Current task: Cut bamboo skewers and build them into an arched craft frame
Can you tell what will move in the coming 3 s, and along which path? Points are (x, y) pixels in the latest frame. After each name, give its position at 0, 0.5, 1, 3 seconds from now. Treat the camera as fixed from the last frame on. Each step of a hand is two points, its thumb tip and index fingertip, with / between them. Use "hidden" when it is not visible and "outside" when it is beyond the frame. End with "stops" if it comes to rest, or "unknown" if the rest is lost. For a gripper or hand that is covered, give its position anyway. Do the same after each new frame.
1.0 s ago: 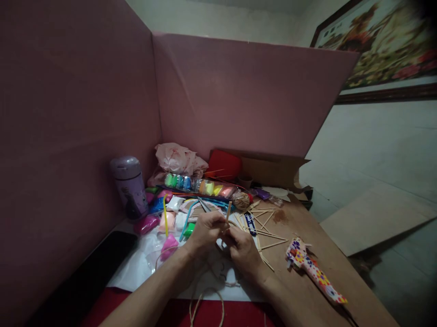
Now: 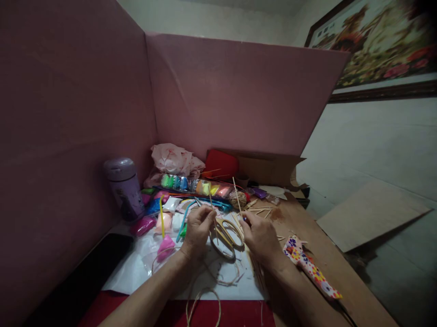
short bamboo stick: (211, 203) (217, 205) (218, 209) (221, 209)
left hand: (216, 211)/(214, 220) (221, 216)/(217, 224) (221, 218)/(218, 226) (222, 220)/(221, 226)
right hand: (242, 221)/(238, 220) (259, 217)/(260, 225) (267, 225)/(263, 226) (247, 211)/(245, 213)

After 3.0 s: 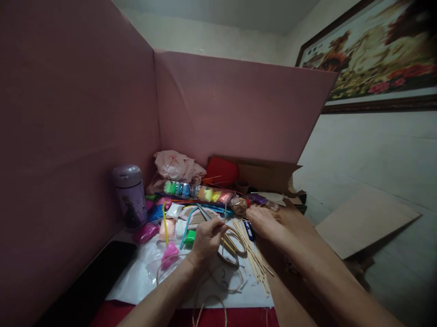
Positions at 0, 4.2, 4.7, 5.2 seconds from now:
short bamboo stick: (225, 215) hidden hidden (256, 235)
bunch of long bamboo skewers: hidden (209, 171) (213, 154) (223, 150)
left hand: (227, 226)/(225, 232) (208, 172)/(207, 175) (216, 154)/(215, 157) (226, 151)/(226, 153)

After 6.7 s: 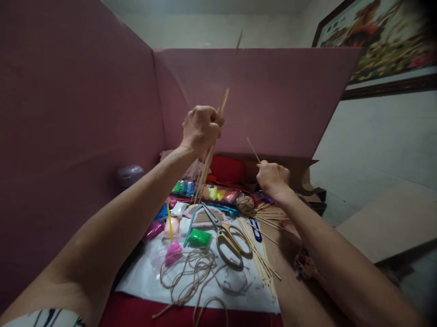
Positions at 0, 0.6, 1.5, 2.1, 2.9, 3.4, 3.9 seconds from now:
short bamboo stick: (255, 153) (238, 215) (239, 220) (252, 226) (227, 251) (227, 247) (228, 242)
bunch of long bamboo skewers: (210, 148) (162, 207) (167, 217) (166, 221) (165, 227) stops
long bamboo skewer: hidden hidden hidden (173, 136) (220, 215) (237, 210) (227, 209)
left hand: (215, 115)/(216, 124) (182, 174)/(178, 175) (180, 175)/(179, 179) (177, 132)/(182, 146) (228, 199)/(225, 207) (240, 237)/(241, 234) (231, 246)/(234, 252)
right hand: (259, 167)/(260, 171) (240, 227)/(239, 229) (244, 237)/(240, 230) (241, 248)/(241, 247) (227, 263)/(226, 264) (233, 262)/(230, 267) (230, 263)/(232, 272)

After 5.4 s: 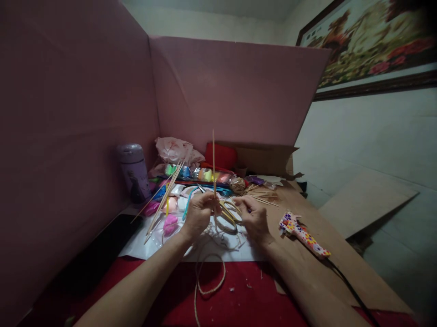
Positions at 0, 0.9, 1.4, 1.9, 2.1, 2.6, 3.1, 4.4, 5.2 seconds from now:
gold-handled scissors: (221, 209) (240, 201) (252, 196) (264, 198) (258, 198) (238, 215) (234, 211) stops
long bamboo skewer: (214, 180) (213, 180) (234, 186) (247, 195) (244, 194) (209, 168) (222, 181) (225, 188) (225, 188)
left hand: (218, 201)/(219, 206) (220, 194)/(217, 202) (232, 209)/(222, 218) (239, 213)/(237, 224) (238, 206)/(233, 218) (205, 182)/(205, 192) (213, 194)/(209, 205) (213, 199)/(208, 210) (211, 198)/(207, 210)
right hand: (236, 203)/(232, 206) (234, 203)/(236, 193) (237, 202)/(243, 194) (240, 203)/(247, 194) (239, 203)/(244, 193) (225, 224)/(227, 209) (228, 222)/(228, 221) (229, 223)/(238, 226) (227, 222)/(229, 223)

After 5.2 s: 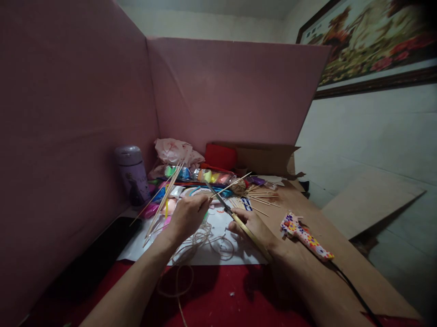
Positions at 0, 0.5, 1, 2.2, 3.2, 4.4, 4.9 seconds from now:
gold-handled scissors: (233, 215) (233, 216) (232, 216) (232, 217) (230, 219) (222, 219) (224, 223)
long bamboo skewer: (225, 189) (224, 189) (223, 185) (223, 187) (223, 185) (222, 186) (228, 204)
left hand: (210, 200)/(206, 212) (209, 199)/(208, 207) (208, 197)/(206, 208) (207, 197)/(205, 208) (206, 197)/(204, 207) (205, 197)/(203, 202) (218, 209)/(212, 215)
right hand: (226, 225)/(229, 225) (223, 226)/(234, 230) (222, 228)/(227, 225) (221, 229)/(228, 228) (218, 230)/(227, 229) (227, 226)/(226, 219) (230, 211)/(225, 200)

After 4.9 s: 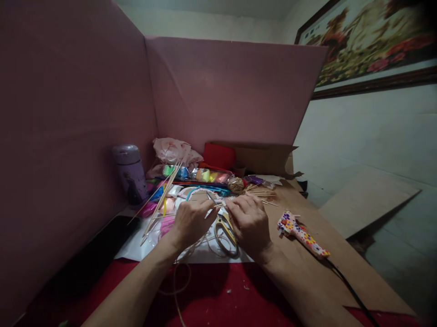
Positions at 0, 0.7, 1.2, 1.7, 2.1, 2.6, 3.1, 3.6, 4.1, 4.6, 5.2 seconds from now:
short bamboo stick: hidden hidden hidden hidden hidden (189, 184) (189, 189) (195, 188) (214, 210) (217, 203) (212, 197)
long bamboo skewer: (225, 203) (224, 212) (229, 212) (255, 194) hidden hidden hidden hidden hidden hidden hidden
short bamboo stick: hidden hidden hidden (213, 201) (223, 208) (245, 192) hidden hidden hidden hidden hidden
left hand: (216, 208)/(210, 213) (214, 213)/(209, 218) (219, 212)/(203, 221) (209, 204)/(214, 206) (224, 213)/(235, 215) (196, 184)/(208, 191) (190, 182)/(191, 183) (197, 186)/(196, 187) (216, 198)/(215, 206) (218, 201)/(218, 200) (220, 203)/(218, 209)
right hand: (228, 209)/(223, 199) (222, 216)/(221, 218) (230, 213)/(225, 216) (255, 201)/(251, 204) (219, 220)/(214, 214) (243, 202)/(243, 200) (248, 205)/(249, 210) (248, 202)/(249, 209) (217, 224)/(218, 231) (221, 219)/(220, 228) (220, 222)/(218, 232)

